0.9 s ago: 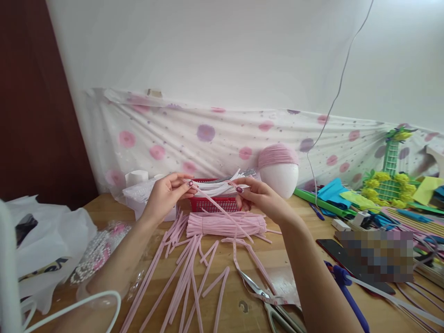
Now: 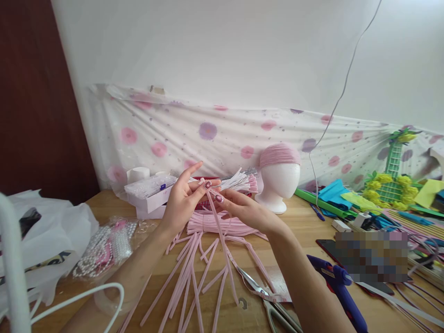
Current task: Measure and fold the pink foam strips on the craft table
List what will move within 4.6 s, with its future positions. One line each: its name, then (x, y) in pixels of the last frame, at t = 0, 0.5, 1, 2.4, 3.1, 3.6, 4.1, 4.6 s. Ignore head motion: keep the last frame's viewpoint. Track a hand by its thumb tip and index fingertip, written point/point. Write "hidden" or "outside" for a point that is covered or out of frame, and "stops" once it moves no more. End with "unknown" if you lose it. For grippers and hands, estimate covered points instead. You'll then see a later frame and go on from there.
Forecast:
pink fuzzy craft strip: (223, 242) (239, 216) (240, 210) (235, 201) (234, 199) (237, 200) (238, 204) (238, 207)
pink measuring tape: (225, 239) (223, 234) (234, 234) (235, 238) (234, 235) (227, 236) (223, 237) (222, 238)
left hand: (214, 181)/(203, 163) (209, 177)/(198, 179) (207, 179)/(196, 176) (198, 174)/(186, 165) (198, 172)/(194, 168) (204, 180)/(203, 175) (203, 179)/(202, 173) (202, 183)/(207, 173)
right hand: (213, 196)/(212, 202) (215, 206)/(215, 204) (228, 190)/(233, 196) (226, 192)/(226, 200) (224, 200)/(228, 205) (218, 199)/(219, 183) (222, 191)/(226, 198) (223, 197)/(227, 204)

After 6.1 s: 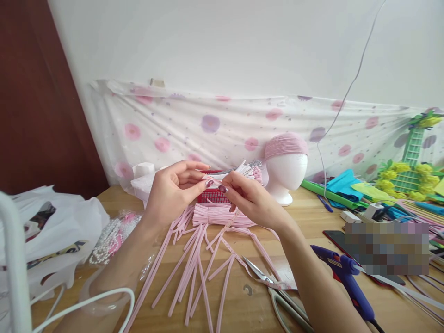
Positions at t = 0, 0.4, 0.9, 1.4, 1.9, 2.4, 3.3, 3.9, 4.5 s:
pink fuzzy craft strip: (241, 205) (238, 199) (236, 201) (237, 188) (234, 188) (235, 186) (234, 193) (242, 206) (244, 214)
pink measuring tape: (225, 229) (231, 230) (244, 226) (247, 222) (243, 228) (241, 225) (230, 227) (231, 236) (225, 236)
left hand: (214, 181)/(210, 170) (198, 172)/(191, 159) (187, 170)/(182, 156) (189, 165)/(178, 152) (184, 170)/(177, 154) (185, 169)/(177, 154) (186, 171)/(180, 154) (204, 182)/(200, 163) (208, 187)/(201, 164)
right hand: (224, 188)/(230, 196) (224, 190)/(227, 196) (231, 184)/(221, 175) (229, 187)/(223, 184) (231, 187)/(223, 198) (232, 191)/(224, 192) (233, 192)/(230, 206) (221, 203)/(211, 191) (216, 196)/(214, 210)

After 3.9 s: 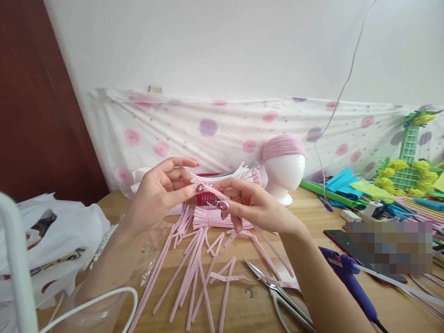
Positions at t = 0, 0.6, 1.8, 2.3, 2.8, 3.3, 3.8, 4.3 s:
pink fuzzy craft strip: (239, 208) (241, 216) (236, 207) (237, 208) (237, 211) (238, 212) (233, 199) (228, 197)
pink measuring tape: (229, 238) (223, 238) (225, 231) (227, 231) (226, 234) (225, 232) (250, 241) (237, 234)
left hand: (202, 186)/(197, 167) (205, 190)/(198, 168) (200, 182)/(192, 167) (199, 182)/(189, 168) (197, 178)/(179, 172) (194, 178)/(179, 170) (193, 178)/(175, 175) (189, 176)/(163, 167)
right hand: (218, 206)/(209, 194) (213, 199)/(212, 213) (214, 200)/(204, 204) (217, 190)/(227, 210) (216, 196)/(214, 209) (213, 199)/(212, 213) (221, 203)/(217, 201) (222, 200)/(220, 211)

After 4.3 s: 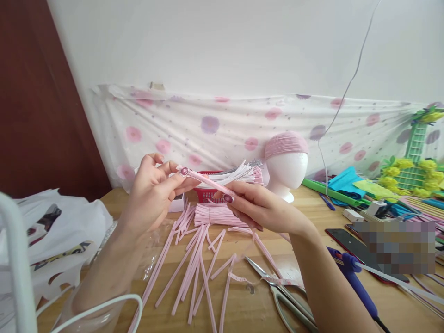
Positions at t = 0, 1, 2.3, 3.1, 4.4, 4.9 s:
pink fuzzy craft strip: (230, 194) (227, 188) (230, 208) (232, 227) (226, 206) (226, 200)
pink measuring tape: (239, 230) (234, 226) (217, 236) (211, 242) (231, 229) (233, 230)
left hand: (191, 173)/(165, 163) (180, 170)/(157, 160) (197, 177)/(172, 165) (207, 190)/(185, 173) (176, 179)/(141, 160) (176, 175)/(140, 158)
right hand: (224, 197)/(222, 208) (227, 186)/(231, 204) (216, 199)/(207, 209) (207, 199)/(215, 214) (223, 211)/(229, 232) (224, 203)/(229, 223)

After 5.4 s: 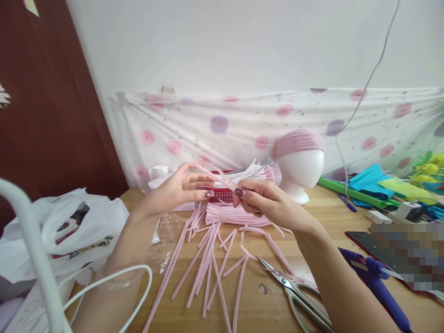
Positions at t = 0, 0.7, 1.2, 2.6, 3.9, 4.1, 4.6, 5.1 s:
pink fuzzy craft strip: (236, 189) (232, 183) (242, 176) (217, 200) hidden hidden hidden hidden
pink measuring tape: (244, 228) (247, 226) (254, 227) (236, 225) (256, 223) (267, 226) (251, 212) (248, 221)
pink fuzzy craft strip: (165, 274) (165, 274) (165, 274) (165, 274) (145, 280) (144, 269) (211, 239) (234, 228)
left hand: (215, 194)/(208, 170) (227, 181)/(230, 182) (227, 192)/(245, 183) (221, 179)/(223, 182) (190, 225)/(186, 225) (183, 219)/(185, 212) (226, 172)/(222, 171) (230, 168)/(230, 161)
right hand: (238, 193)/(239, 207) (239, 188)/(248, 199) (240, 179)/(248, 192) (222, 199)/(227, 206) (263, 210)/(261, 205) (256, 201)/(267, 201) (250, 175)/(248, 172) (239, 184)/(235, 182)

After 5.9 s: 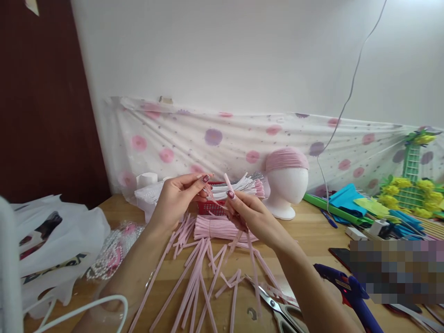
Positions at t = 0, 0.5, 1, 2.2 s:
pink measuring tape: (232, 245) (245, 240) (245, 245) (231, 245)
pink fuzzy craft strip: (250, 245) (252, 215) (240, 206) (266, 236)
left hand: (213, 176)/(211, 177) (201, 175)/(197, 171) (185, 180)/(184, 175) (226, 197)/(229, 186)
right hand: (226, 191)/(234, 213) (228, 196)/(237, 211) (237, 213)/(244, 225) (229, 200)/(233, 215)

